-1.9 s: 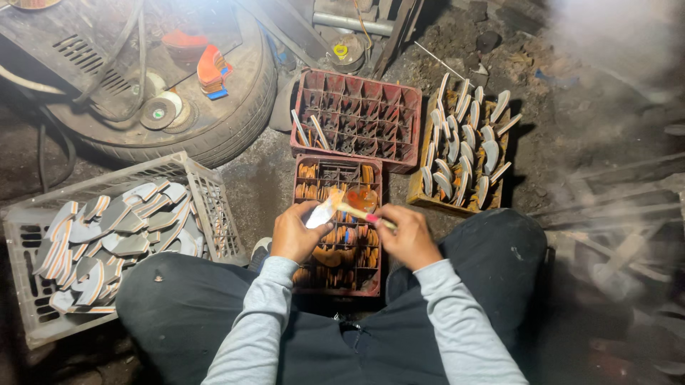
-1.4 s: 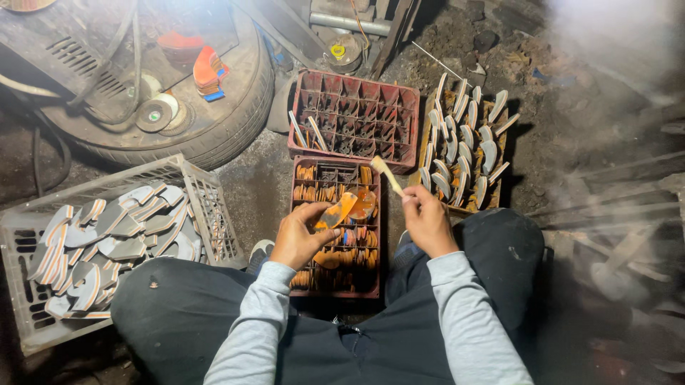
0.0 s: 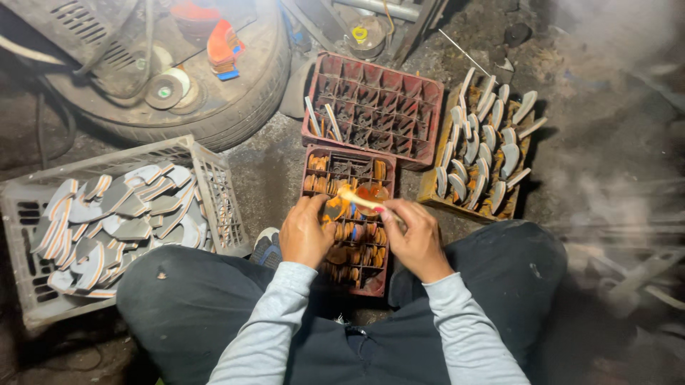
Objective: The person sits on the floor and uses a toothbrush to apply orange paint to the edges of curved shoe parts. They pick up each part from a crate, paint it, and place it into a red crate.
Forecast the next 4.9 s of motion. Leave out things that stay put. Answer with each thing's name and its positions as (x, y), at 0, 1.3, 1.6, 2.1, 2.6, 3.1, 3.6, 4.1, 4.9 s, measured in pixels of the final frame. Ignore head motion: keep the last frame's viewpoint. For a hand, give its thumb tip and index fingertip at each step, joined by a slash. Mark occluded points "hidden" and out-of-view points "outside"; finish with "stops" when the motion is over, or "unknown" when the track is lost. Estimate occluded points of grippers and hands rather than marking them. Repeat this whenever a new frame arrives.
white and pink toothbrush: (371, 205) (412, 169) (398, 97) (349, 106) (345, 113) (345, 114) (375, 106) (364, 219) (374, 245)
small orange curved shoe part: (335, 206) (371, 209) (374, 144) hidden hidden hidden hidden hidden hidden
left hand: (333, 224)/(326, 196) (377, 254)/(364, 193) (364, 229)/(324, 170) (361, 239)/(336, 191) (360, 242)/(339, 191) (358, 235)/(337, 185) (307, 200)/(286, 167) (118, 225)/(116, 221) (174, 194)/(160, 195)
right hand: (386, 213)/(385, 210) (387, 203)/(382, 187) (379, 133)/(380, 120) (347, 134)/(347, 122) (348, 137)/(351, 125) (347, 137)/(349, 128) (367, 131)/(371, 125) (367, 241)/(370, 223) (380, 261)/(381, 249)

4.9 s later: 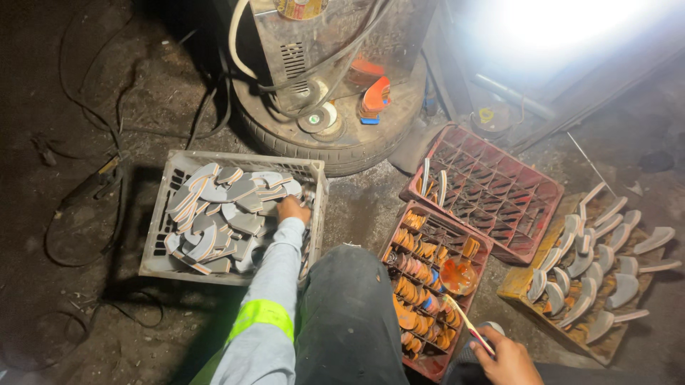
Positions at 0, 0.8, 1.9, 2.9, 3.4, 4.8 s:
white and pink toothbrush: (470, 325) (492, 309) (486, 290) (486, 291) (535, 295) (521, 291)
grey curved layered shoe part: (292, 190) (252, 285) (400, 215) (463, 251) (492, 282) (501, 285)
left hand: (308, 203)/(298, 199) (257, 330)/(259, 303) (390, 271)/(397, 234) (456, 280)/(456, 255) (484, 296)/(493, 291) (488, 303)/(500, 297)
right hand: (473, 346)/(476, 332) (497, 329)/(499, 319) (502, 295)/(499, 295) (503, 299)/(497, 299) (548, 323)/(541, 312) (526, 315)/(528, 308)

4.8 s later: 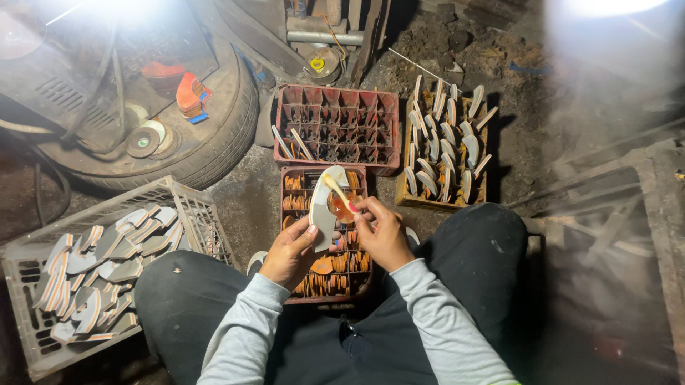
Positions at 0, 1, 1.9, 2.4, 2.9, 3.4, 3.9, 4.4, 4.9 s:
white and pink toothbrush: (346, 200) (373, 180) (365, 186) (376, 188) (348, 209) (365, 212) (354, 208) (373, 193) (375, 185)
right hand: (358, 216)/(357, 210) (383, 194)/(383, 189) (376, 201)/(375, 196) (385, 203)/(382, 197) (360, 217)/(357, 209) (372, 218)/(369, 214) (372, 213)/(368, 210) (383, 203)/(382, 200) (383, 200)/(382, 195)

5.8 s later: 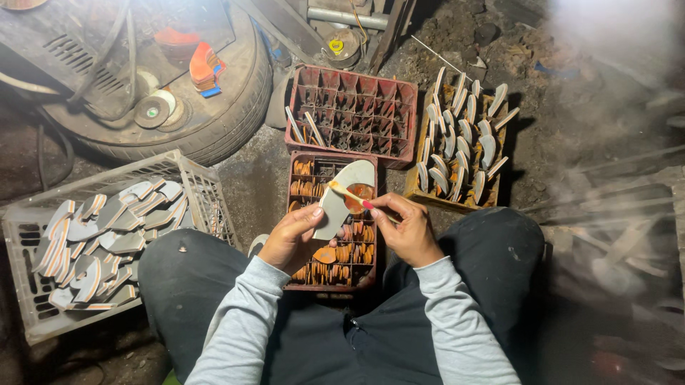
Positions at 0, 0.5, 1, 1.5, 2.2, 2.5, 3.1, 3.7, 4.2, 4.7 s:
white and pink toothbrush: (362, 202) (369, 196) (367, 192) (363, 188) (407, 168) (392, 170) (364, 203) (374, 208) (376, 237) (405, 172)
grey curved layered shoe part: (337, 197) (339, 199) (338, 196) (336, 191) (332, 189) (325, 190) (314, 189) (316, 190) stops
left hand: (319, 210)/(341, 207) (321, 212)/(344, 211) (323, 214)/(346, 210) (325, 214)/(341, 197) (327, 228)/(333, 195) (317, 226)/(312, 197) (293, 207)/(298, 196) stops
right hand: (372, 210)/(369, 204) (385, 205)/(383, 201) (380, 203)/(378, 198) (379, 203)/(378, 198) (411, 184)/(411, 181) (402, 187)/(400, 182) (377, 212)/(371, 202) (384, 213)/(386, 211) (393, 237)/(388, 236) (425, 196)/(414, 185)

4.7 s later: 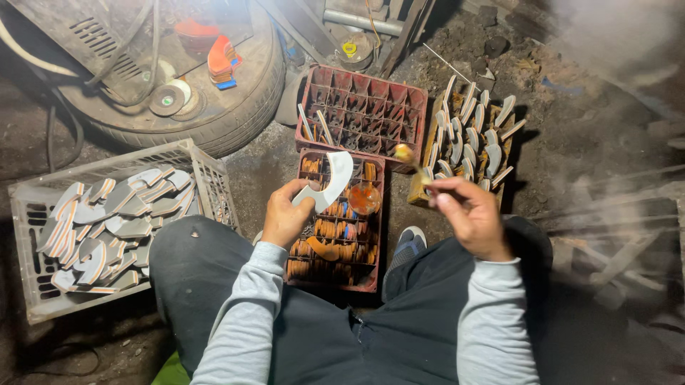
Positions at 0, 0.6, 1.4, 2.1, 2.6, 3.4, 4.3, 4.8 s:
white and pink toothbrush: (422, 173) (391, 185) (394, 194) (402, 182) (389, 197) (387, 186) (376, 194) (359, 198)
grey curved layered shoe part: (334, 186) (340, 194) (345, 201) (346, 203) (346, 199) (341, 193) (337, 187) (333, 184)
left hand: (309, 199)/(315, 188) (310, 199)/(319, 195) (315, 202)/(323, 200) (314, 205)/(325, 204) (312, 202)/(324, 201) (310, 199)/(320, 198) (311, 195)/(318, 191) (309, 194)/(315, 187)
right hand: (440, 198)/(429, 187) (408, 196)/(405, 188) (408, 200)/(402, 194) (412, 191)/(411, 186) (401, 202)/(399, 197) (402, 193)/(400, 187) (393, 202)/(387, 196) (373, 209)/(369, 202)

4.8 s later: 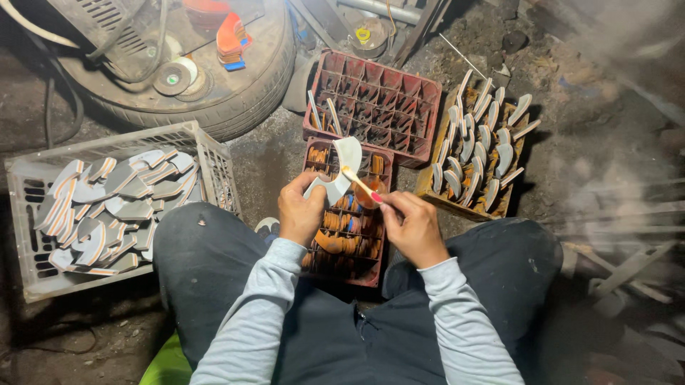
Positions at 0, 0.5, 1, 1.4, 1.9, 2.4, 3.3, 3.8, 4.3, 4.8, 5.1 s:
white and pink toothbrush: (370, 192) (374, 195) (374, 196) (382, 198) (383, 195) (398, 185) (436, 164) (384, 182) (409, 132) (363, 109) (356, 123)
grey curved layered shoe part: (344, 176) (346, 177) (345, 177) (346, 178) (353, 185) (359, 198) (339, 182) (354, 188) (389, 135) (359, 107) (347, 120)
left hand: (318, 186)/(324, 178) (320, 187)/(327, 180) (320, 186)/(326, 180) (320, 186)/(325, 179) (325, 190)/(333, 185) (327, 201)/(335, 195) (316, 197)/(330, 183) (346, 219)/(347, 195) (344, 210)/(331, 187) (356, 230)/(355, 211) (357, 226)/(353, 210)
right hand: (384, 205)/(381, 197) (389, 206)/(386, 199) (389, 206)/(387, 201) (399, 208)/(397, 203) (396, 204)/(392, 197) (413, 194)/(412, 188) (423, 188)/(413, 187) (369, 209)/(367, 203) (390, 156)/(395, 155) (363, 125)/(369, 124) (359, 139)/(362, 134)

